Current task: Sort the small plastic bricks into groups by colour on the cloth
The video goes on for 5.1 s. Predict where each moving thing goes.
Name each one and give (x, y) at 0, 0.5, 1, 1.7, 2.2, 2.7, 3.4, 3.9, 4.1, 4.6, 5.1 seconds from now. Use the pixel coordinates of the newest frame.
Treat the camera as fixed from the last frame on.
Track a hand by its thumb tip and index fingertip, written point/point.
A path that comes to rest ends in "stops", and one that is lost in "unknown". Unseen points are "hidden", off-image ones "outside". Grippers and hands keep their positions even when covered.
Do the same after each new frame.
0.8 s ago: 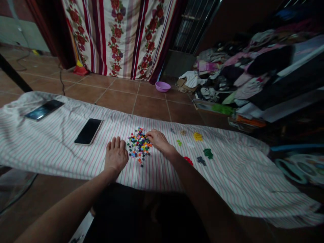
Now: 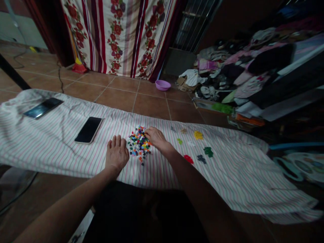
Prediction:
small yellow brick: (147, 134) (149, 132) (154, 131) (178, 133) (201, 139) (199, 139) (200, 139) (201, 138) hidden hidden hidden
right hand: (146, 135)/(145, 137) (149, 134)/(148, 134) (152, 132)/(154, 132) (179, 132)/(179, 132) (201, 141)/(200, 139) (200, 142)/(200, 140) (202, 142)/(199, 140) (206, 141)/(202, 139) (200, 139)/(197, 137) (163, 139)/(159, 137) (157, 143)/(152, 141)

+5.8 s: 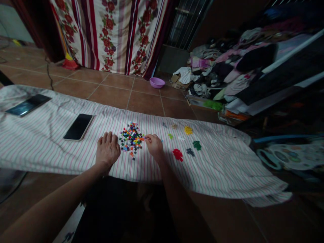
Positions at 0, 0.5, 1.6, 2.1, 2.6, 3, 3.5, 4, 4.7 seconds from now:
small dark blue brick: (144, 138) (145, 139) (170, 131) (162, 130) (163, 129) (161, 132) stops
right hand: (147, 139)/(144, 138) (146, 140)/(142, 139) (171, 134)/(169, 131) (164, 132)/(162, 130) (166, 130)/(162, 129) (164, 133)/(160, 133) (165, 132)/(161, 131) (146, 140)/(142, 140) (145, 147)/(141, 144)

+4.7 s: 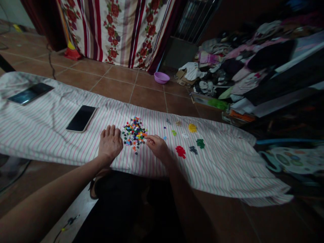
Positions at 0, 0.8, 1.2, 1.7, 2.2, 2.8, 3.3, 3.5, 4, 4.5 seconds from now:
small white brick: (145, 140) (145, 141) (147, 140) (149, 139) (151, 139) (170, 135) (189, 136) (190, 135) (187, 135) (186, 136)
right hand: (148, 143)/(144, 139) (148, 143)/(145, 142) (149, 143)/(148, 143) (149, 141)/(149, 139) (151, 140)/(149, 138) (170, 136)/(170, 134) (191, 139)/(188, 136) (192, 137)/(189, 135) (189, 136)/(185, 134) (189, 137)/(185, 134)

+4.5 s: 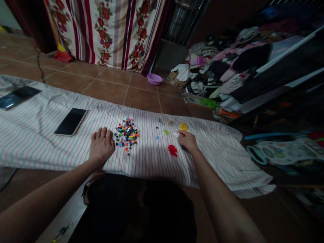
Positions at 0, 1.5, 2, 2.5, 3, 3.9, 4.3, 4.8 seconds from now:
small white brick: hidden (133, 139) (134, 138) (137, 138) (139, 136) (180, 134) stops
right hand: (181, 135)/(177, 132) (135, 144)/(132, 143) (135, 142)/(135, 141) (138, 138)/(136, 136) (139, 136)/(140, 135) (182, 135)/(179, 133) stops

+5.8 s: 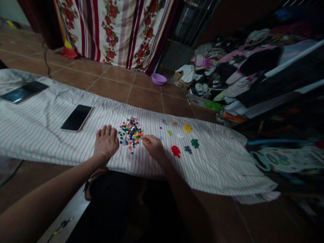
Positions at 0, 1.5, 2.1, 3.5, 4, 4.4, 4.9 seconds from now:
small orange brick: (142, 136) (140, 139) (141, 138) (160, 129) (157, 130) stops
right hand: (145, 141)/(140, 140) (143, 142)/(138, 142) (144, 142)/(139, 141) (162, 132)/(159, 130) (157, 132)/(155, 132) stops

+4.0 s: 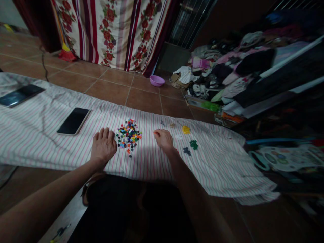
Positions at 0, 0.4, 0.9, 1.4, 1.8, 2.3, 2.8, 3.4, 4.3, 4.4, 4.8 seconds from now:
right hand: (156, 134)/(153, 134) (156, 134)/(153, 134) (155, 135)/(152, 135) (154, 134)/(152, 134) (155, 135)/(152, 134) (159, 135)/(156, 133) (164, 139)/(161, 138) (141, 144)/(136, 143) (132, 140)/(128, 140) (132, 141)/(129, 141) (134, 140)/(134, 138)

